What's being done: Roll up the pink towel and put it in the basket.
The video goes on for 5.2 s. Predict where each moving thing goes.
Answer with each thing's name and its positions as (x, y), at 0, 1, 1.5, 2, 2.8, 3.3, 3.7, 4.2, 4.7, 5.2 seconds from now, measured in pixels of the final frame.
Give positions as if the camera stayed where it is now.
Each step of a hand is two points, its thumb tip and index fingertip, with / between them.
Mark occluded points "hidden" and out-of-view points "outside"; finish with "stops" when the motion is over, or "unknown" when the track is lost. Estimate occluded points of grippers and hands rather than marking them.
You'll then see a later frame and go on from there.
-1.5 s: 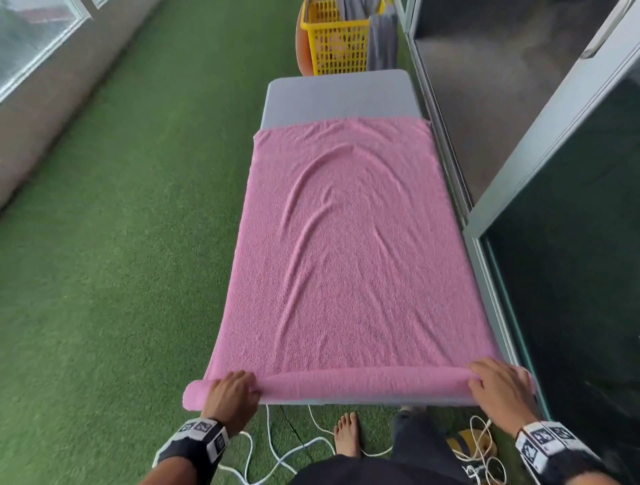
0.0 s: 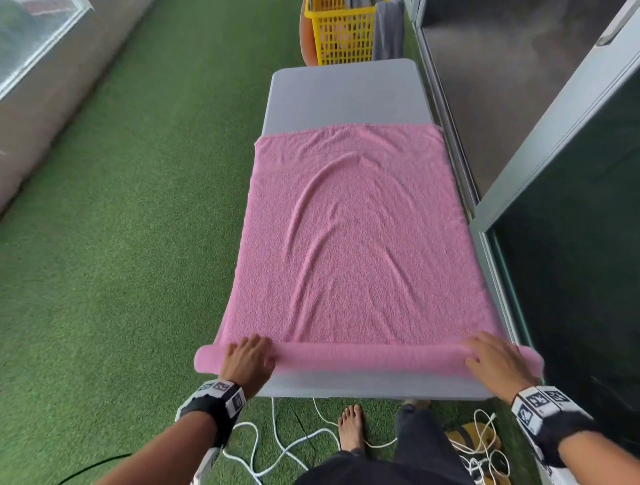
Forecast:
pink towel: (358, 255) (357, 253) (358, 249) (359, 270) (358, 245) (359, 245) (362, 273) (363, 281) (357, 282) (357, 278)
left hand: (271, 352)/(272, 349) (258, 379)/(269, 355) (256, 361)/(263, 351) (267, 366)/(266, 367) (269, 322)/(269, 313) (265, 343)/(274, 329) (265, 389)/(275, 369) (272, 355)/(267, 334) (259, 369)/(256, 364) (255, 381)/(264, 344)
right hand: (467, 353)/(459, 351) (466, 372)/(455, 345) (470, 361)/(454, 334) (473, 362)/(460, 351) (457, 315)/(450, 304) (459, 336)/(445, 313) (465, 389)/(459, 362) (467, 352)/(460, 330) (460, 374)/(445, 351) (464, 385)/(451, 342)

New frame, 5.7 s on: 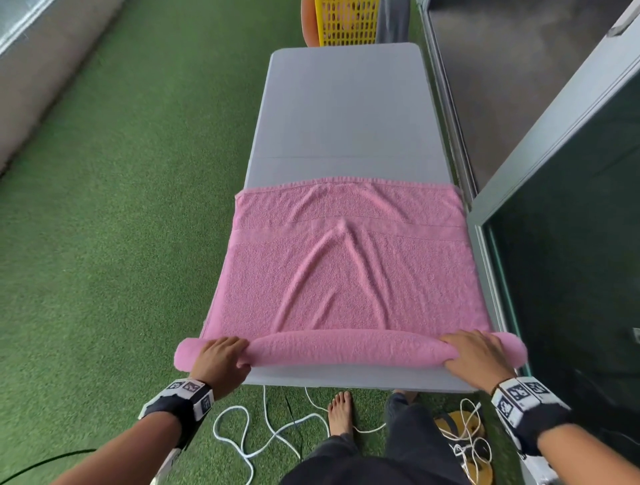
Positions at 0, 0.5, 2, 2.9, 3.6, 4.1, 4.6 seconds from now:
pink towel: (350, 280) (350, 276) (352, 289) (354, 311) (359, 317) (362, 296) (361, 271)
left hand: (246, 369)/(248, 353) (254, 367)/(256, 333) (247, 353)/(251, 321) (260, 361)/(260, 321) (272, 355)/(269, 316) (281, 323)/(277, 285) (297, 298)/(294, 263)
right hand: (444, 359)/(436, 340) (442, 361)/(433, 327) (432, 349)/(426, 315) (440, 375)/(430, 341) (445, 354)/(435, 310) (427, 302)/(436, 274) (407, 293)/(404, 253)

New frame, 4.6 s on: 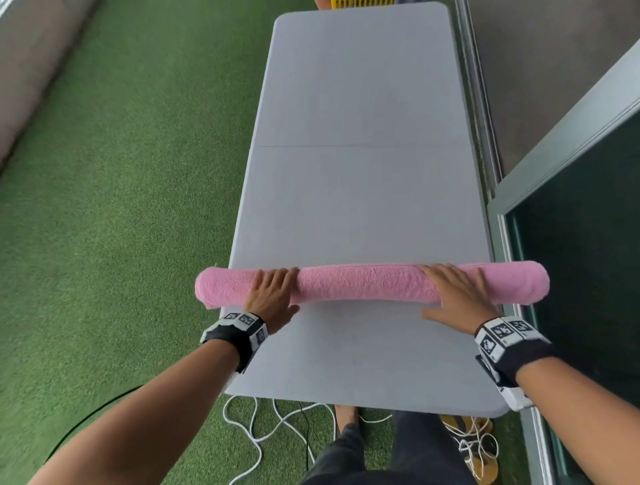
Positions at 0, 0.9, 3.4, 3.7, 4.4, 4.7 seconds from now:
pink towel: (370, 283) (367, 319) (272, 257) hidden hidden hidden
left hand: (300, 309)/(297, 271) (369, 377)/(341, 347) unknown
right hand: (420, 310)/(419, 264) (370, 361)/(399, 325) (210, 271)/(240, 238) unknown

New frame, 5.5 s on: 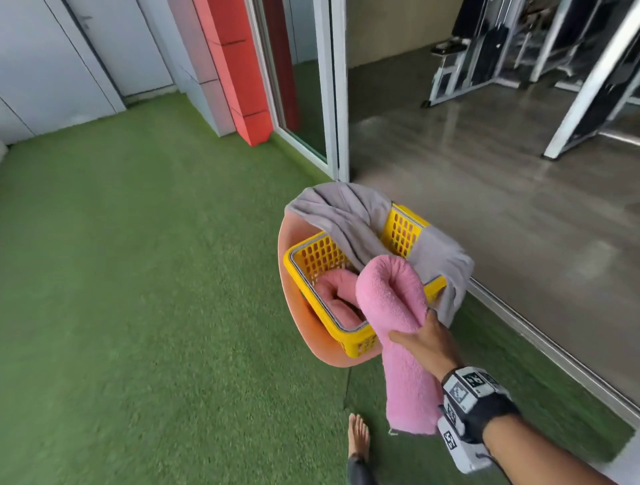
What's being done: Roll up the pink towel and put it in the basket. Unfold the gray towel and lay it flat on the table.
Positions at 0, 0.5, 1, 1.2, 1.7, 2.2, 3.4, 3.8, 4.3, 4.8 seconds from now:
gray towel: (443, 265) (443, 265) (443, 265) (443, 265) (431, 276) (440, 295) (529, 160) (544, 239) (541, 276) (537, 267)

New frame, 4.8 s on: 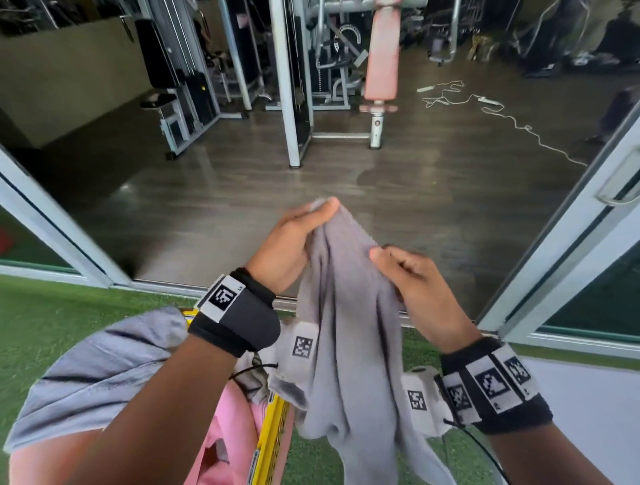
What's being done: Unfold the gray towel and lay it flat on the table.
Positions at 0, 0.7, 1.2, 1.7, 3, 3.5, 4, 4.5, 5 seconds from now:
gray towel: (350, 340) (355, 322) (347, 354) (329, 366) (339, 371) (335, 365) (335, 357) (322, 357) (327, 375)
left hand: (339, 206)/(342, 218) (351, 214)/(350, 228) (337, 227)/(332, 235) (341, 254)/(338, 267) (340, 254)/(345, 287) (353, 267)/(338, 288) (332, 252)/(305, 279) (327, 253)/(327, 275) (353, 274)/(345, 294)
right hand: (371, 247)/(396, 278) (362, 243)/(385, 275) (365, 264)/(366, 283) (366, 262)/(364, 281) (367, 260)/(361, 264) (365, 253)/(362, 257) (352, 277)/(368, 294) (353, 265)/(367, 281) (333, 268)/(333, 245)

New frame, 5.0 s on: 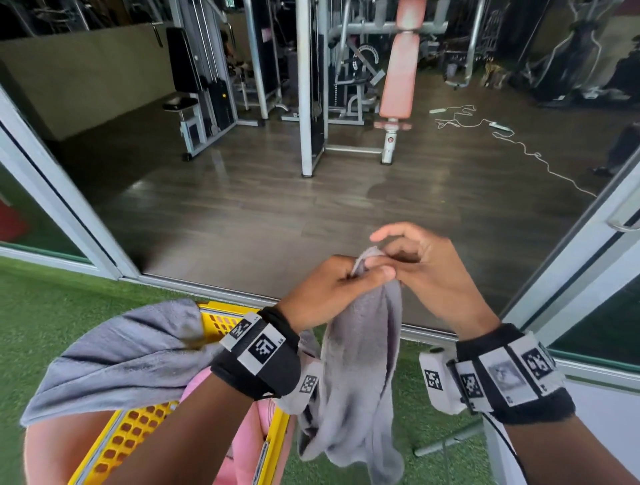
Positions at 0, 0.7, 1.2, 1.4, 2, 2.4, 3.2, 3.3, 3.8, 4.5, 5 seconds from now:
gray towel: (358, 360) (360, 368) (358, 353) (357, 355) (351, 350) (350, 350) (298, 384) (290, 392) (294, 405) (307, 417) (384, 482)
left hand: (393, 266)/(378, 287) (371, 264)/(345, 283) (350, 245)/(327, 267) (363, 264)/(352, 274) (354, 280)/(319, 276) (362, 314)/(357, 309) (313, 348)/(298, 354) (300, 361)/(287, 369) (289, 459)/(281, 468) outside outside
right hand: (371, 261)/(372, 240) (371, 259)/(367, 252) (372, 275)/(371, 284) (376, 279)/(368, 278) (365, 286)/(366, 292) (361, 293)/(355, 286) (343, 368)/(337, 366) (351, 386)/(346, 383) (296, 373)/(301, 345) (331, 356)/(332, 350) (430, 382)/(436, 379)

